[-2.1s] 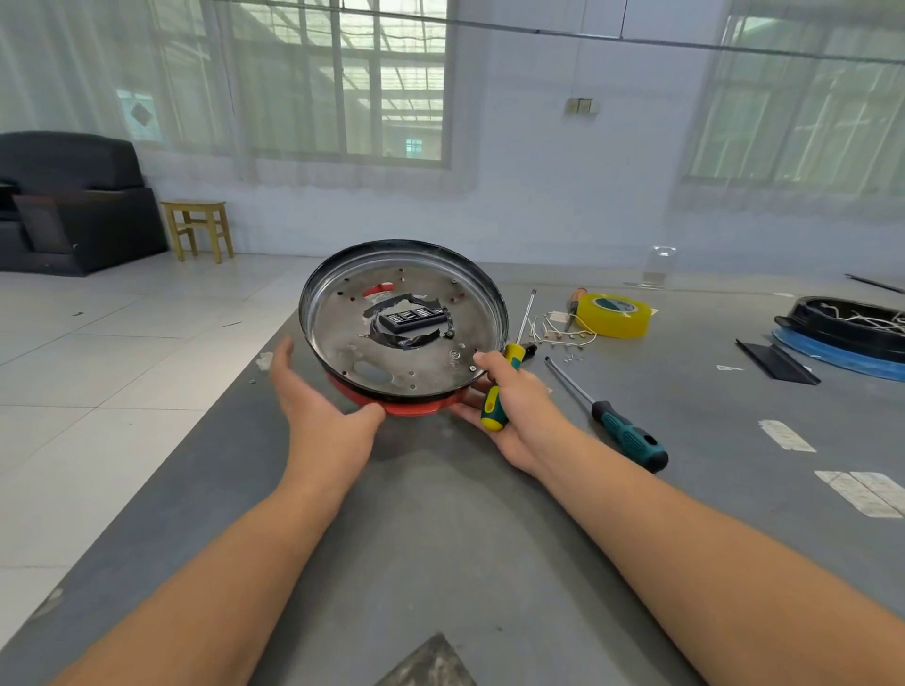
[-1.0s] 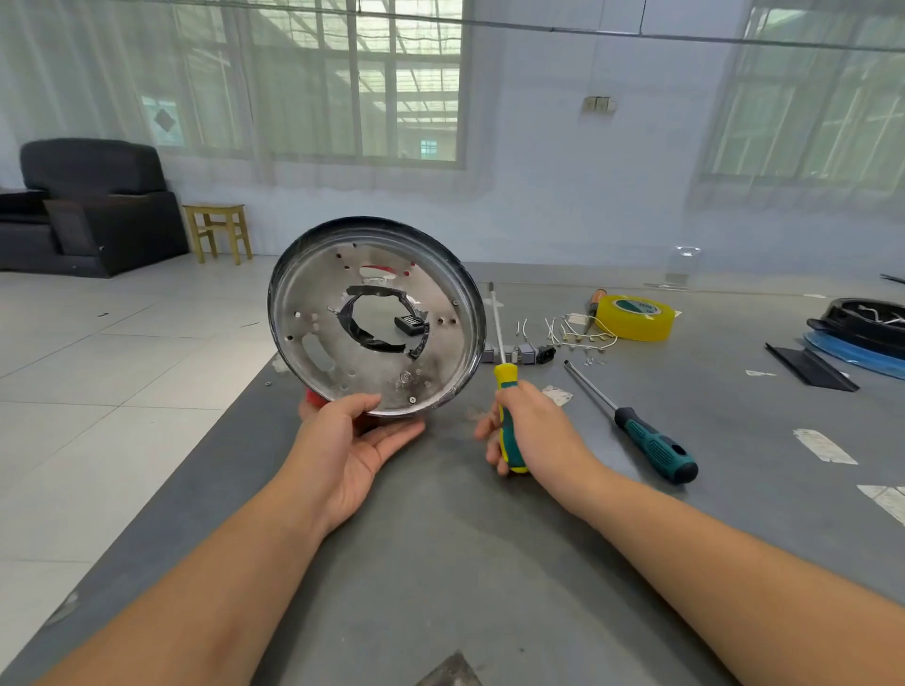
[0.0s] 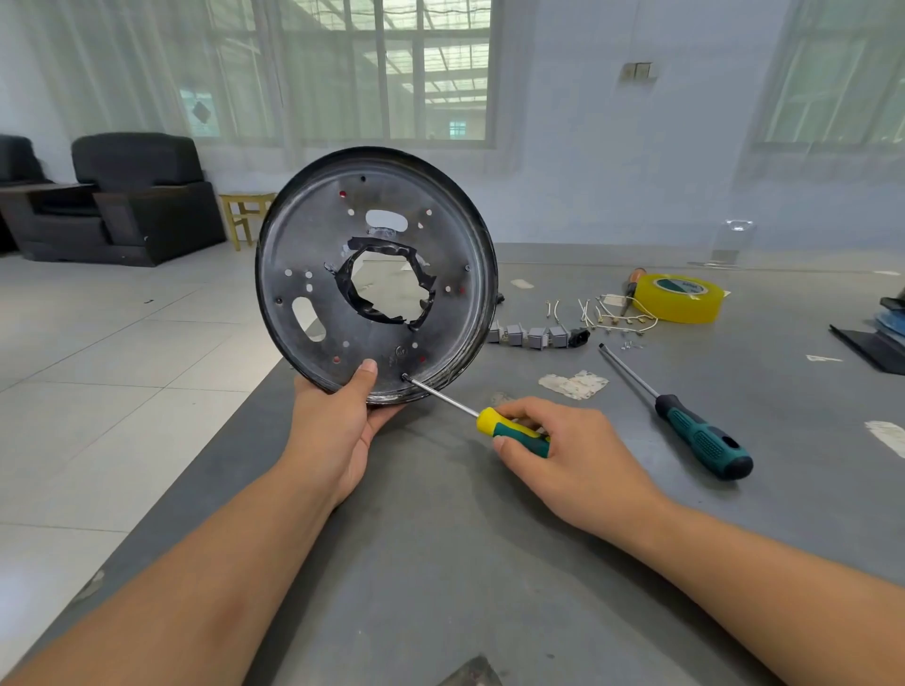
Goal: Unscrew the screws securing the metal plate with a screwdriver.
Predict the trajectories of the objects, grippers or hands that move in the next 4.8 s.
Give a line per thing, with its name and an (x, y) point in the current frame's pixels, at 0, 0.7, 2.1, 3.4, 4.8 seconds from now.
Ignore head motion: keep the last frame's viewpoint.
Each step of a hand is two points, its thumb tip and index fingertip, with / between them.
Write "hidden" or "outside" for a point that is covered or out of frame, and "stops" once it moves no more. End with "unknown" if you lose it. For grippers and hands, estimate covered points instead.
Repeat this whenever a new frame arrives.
round metal plate with red plastic base: (376, 276) (385, 272) (381, 290) (387, 300) (386, 299)
yellow and green screwdriver: (493, 423) (494, 424) (495, 399) (499, 410) (498, 398)
small metal screw: (404, 378) (405, 375) (394, 390) (398, 397) (396, 397)
left hand: (372, 365)/(355, 349) (377, 366)/(351, 340) (374, 379)/(343, 345) stops
right hand: (497, 436)/(489, 415) (498, 435)/(492, 420) (512, 382)/(518, 376) (547, 360)/(529, 392) (545, 368)/(549, 355)

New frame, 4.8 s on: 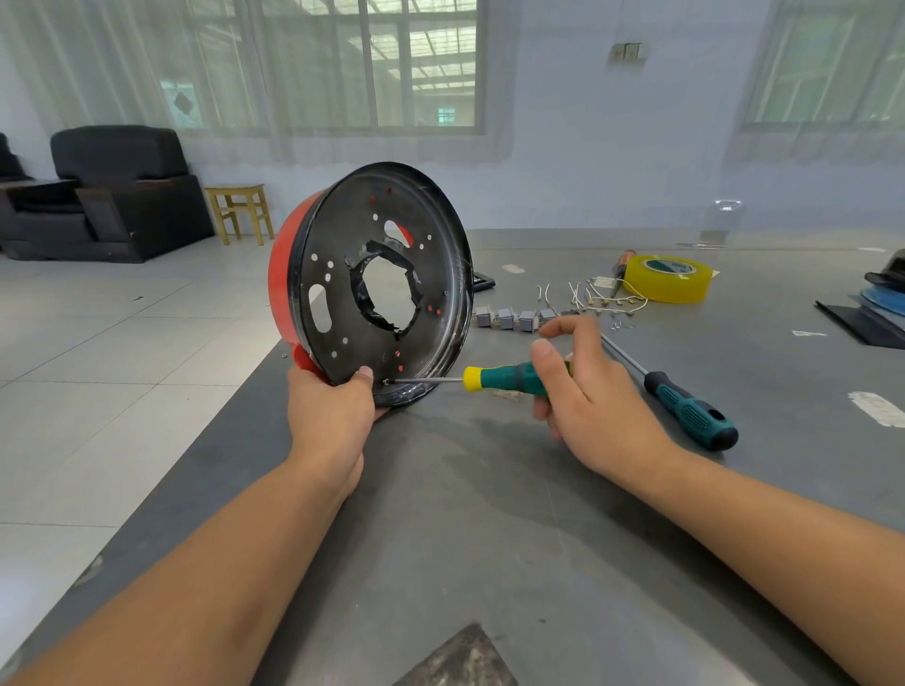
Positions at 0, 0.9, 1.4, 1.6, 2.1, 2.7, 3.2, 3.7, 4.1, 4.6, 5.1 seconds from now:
yellow and green screwdriver: (488, 378) (490, 376) (492, 376) (492, 376) (493, 377) (504, 381) (506, 403) (488, 413) stops
right hand: (533, 347)/(537, 334) (526, 360)/(533, 333) (526, 364)/(537, 330) (530, 369)/(539, 327) (526, 379)/(532, 333) (533, 381)/(533, 346) (536, 396)/(525, 371) (509, 420)/(492, 399) (410, 374)/(428, 373) (396, 366)/(409, 372) (411, 369)/(413, 362)

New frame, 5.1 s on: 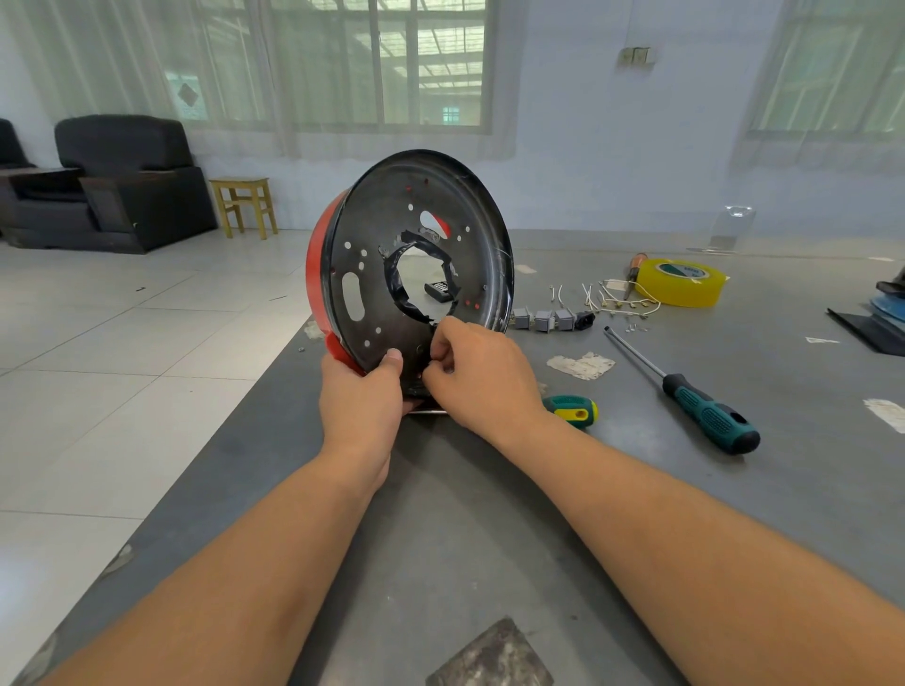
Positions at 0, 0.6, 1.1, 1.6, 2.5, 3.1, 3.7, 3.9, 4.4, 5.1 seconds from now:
round metal plate with red plastic base: (413, 273) (415, 276) (441, 267) (462, 275) (455, 273) (456, 273) (440, 247) (418, 258) (438, 255) (414, 260)
yellow and green screwdriver: (556, 412) (556, 412) (556, 412) (556, 412) (556, 412) (556, 412) (556, 412) (556, 412) (556, 412) (515, 413)
small metal screw: hidden hidden hidden hidden hidden hidden hidden hidden (469, 346) (449, 353)
left hand: (391, 351)/(369, 335) (392, 351)/(370, 332) (416, 339)/(398, 322) (434, 337)/(417, 313) (426, 339)/(407, 313) (399, 324)/(410, 325) (431, 305)/(410, 323) (415, 340)/(399, 328) (419, 311)/(395, 327) (405, 341)/(378, 336)
right hand: (434, 366)/(436, 359) (472, 357)/(455, 355) (640, 311)/(641, 308) (651, 335)/(650, 332) (646, 311)/(645, 299) (551, 281)/(544, 306) (504, 319)/(495, 319) (475, 325)/(470, 329) (496, 322)/(489, 322) (522, 422)/(518, 391)

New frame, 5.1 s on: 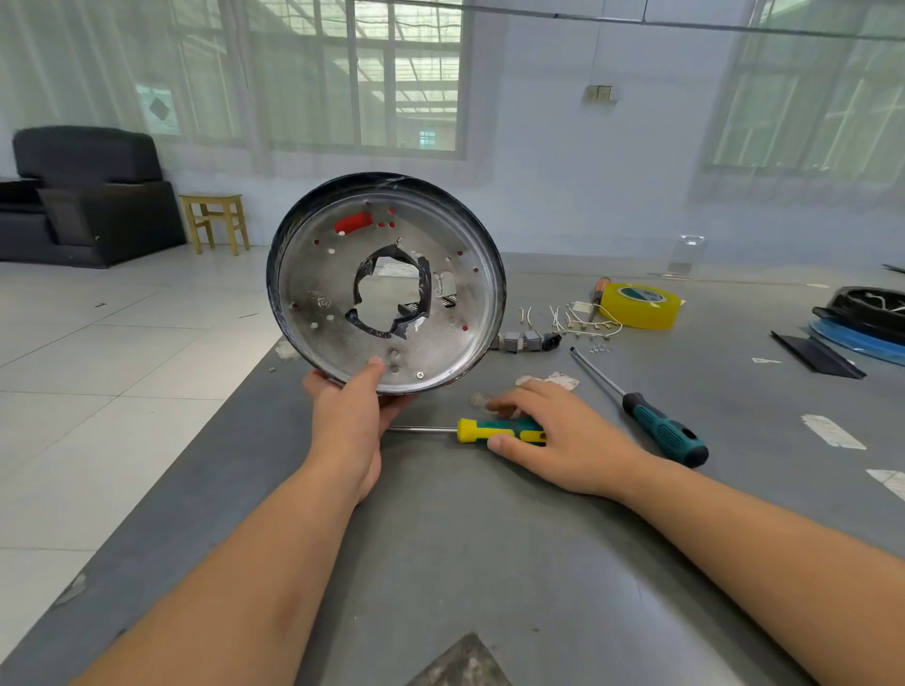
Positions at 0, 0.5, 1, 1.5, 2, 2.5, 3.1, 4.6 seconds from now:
round metal plate with red plastic base: (386, 283) (368, 283) (367, 286) (379, 285) (383, 281) (412, 286) (409, 296) (389, 299)
yellow and green screwdriver: (482, 431) (498, 433) (514, 414) (507, 417) (504, 420) (495, 425) (494, 418) (495, 405)
small metal screw: (420, 373) (406, 373) (396, 380) (404, 381) (404, 379) (411, 381) (415, 389) (410, 393)
left hand: (376, 362)/(350, 356) (372, 362)/(341, 354) (374, 375)/(345, 354) (379, 375)/(345, 351) (378, 374)/(341, 349) (393, 373)/(351, 341) (391, 375)/(353, 349) (373, 366)/(336, 360)
right hand: (490, 440)/(487, 409) (508, 441)/(502, 422) (525, 416)/(521, 417) (518, 421)/(512, 415) (512, 419)/(509, 422) (500, 428)/(509, 440) (496, 434)/(493, 402) (516, 400)/(507, 374)

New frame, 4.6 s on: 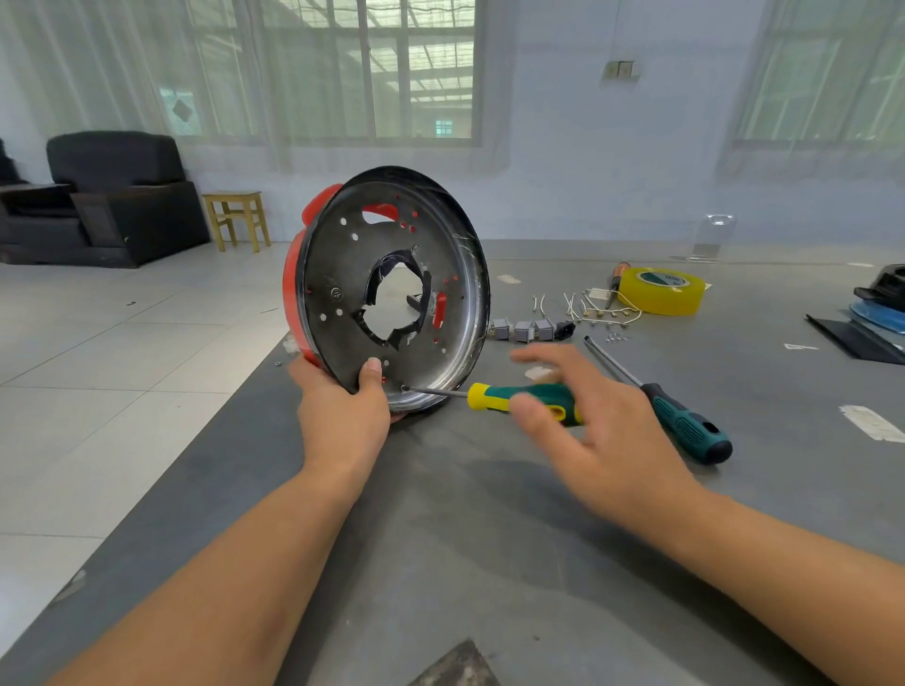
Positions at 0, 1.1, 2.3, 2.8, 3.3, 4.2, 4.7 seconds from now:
yellow and green screwdriver: (495, 399) (496, 393) (501, 385) (503, 389) (512, 400) (517, 389) (515, 387)
right hand: (516, 394)/(508, 365) (541, 352)/(529, 366) (534, 386)/(540, 372) (534, 382)/(541, 368) (561, 338)/(539, 354) (573, 347)/(555, 361) (578, 334)/(556, 379)

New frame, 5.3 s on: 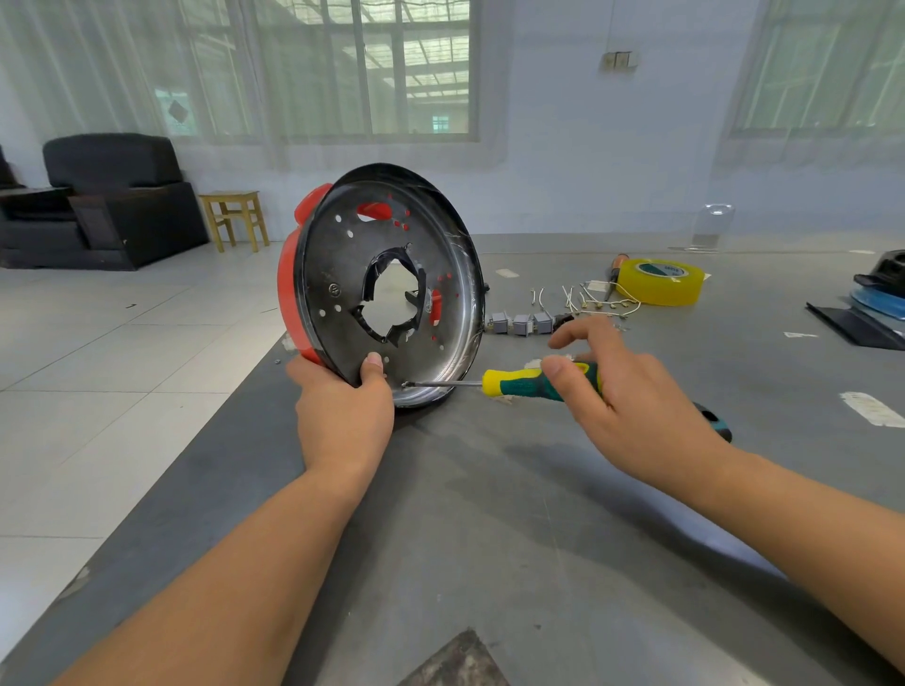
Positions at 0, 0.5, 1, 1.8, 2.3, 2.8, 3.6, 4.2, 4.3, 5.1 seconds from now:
round metal plate with red plastic base: (385, 286) (385, 286) (386, 286) (384, 286) (384, 286) (393, 306) (392, 359) stops
yellow and green screwdriver: (509, 382) (511, 369) (508, 378) (514, 381) (538, 371) (559, 365) (560, 363) (562, 364) (561, 364) (582, 353)
small metal screw: (404, 383) (403, 383) (404, 383) (404, 383) (417, 376) (424, 353) (432, 347) (436, 351) (435, 351) hidden
left hand: (363, 352)/(327, 358) (364, 353)/(330, 359) (363, 351)/(327, 358) (361, 352)/(324, 360) (360, 351)/(322, 356) (343, 340)/(324, 360) (356, 314)/(326, 392) (429, 355)/(432, 343) (431, 353)/(434, 342) (522, 408)/(522, 403)
right hand: (553, 362)/(551, 340) (539, 366)/(559, 332) (547, 396)/(546, 340) (543, 395)/(539, 365) (571, 381)/(565, 350) (594, 367)/(592, 352) (595, 366)/(591, 354) (596, 367)/(590, 354) (596, 366)/(591, 354) (540, 376)/(552, 374)

